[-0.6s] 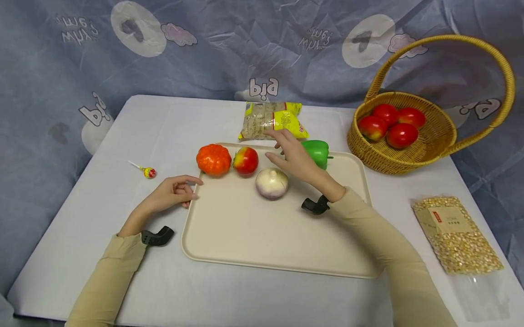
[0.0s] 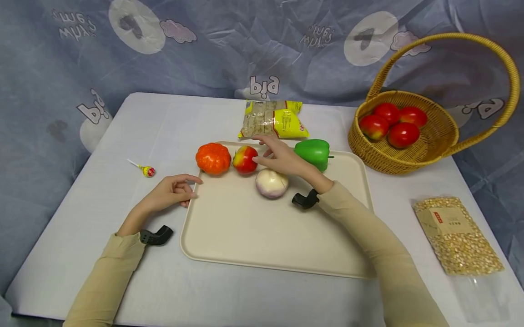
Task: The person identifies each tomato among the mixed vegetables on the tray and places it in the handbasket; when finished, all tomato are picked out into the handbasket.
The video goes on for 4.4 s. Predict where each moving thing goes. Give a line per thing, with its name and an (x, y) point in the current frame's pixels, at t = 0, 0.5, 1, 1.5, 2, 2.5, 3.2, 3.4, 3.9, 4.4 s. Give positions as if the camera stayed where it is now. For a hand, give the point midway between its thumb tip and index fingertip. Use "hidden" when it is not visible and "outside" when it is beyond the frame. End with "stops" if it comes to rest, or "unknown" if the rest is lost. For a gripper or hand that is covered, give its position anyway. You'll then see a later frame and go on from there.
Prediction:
red and yellow tomato: (246, 160) (245, 161) (248, 159) (259, 152) (285, 145) (326, 135) (384, 126) (394, 128) (401, 136) (394, 143)
right hand: (259, 149) (248, 156) (250, 157) (262, 151) (290, 145) (333, 137) (391, 127) (401, 127) (408, 134) (400, 140)

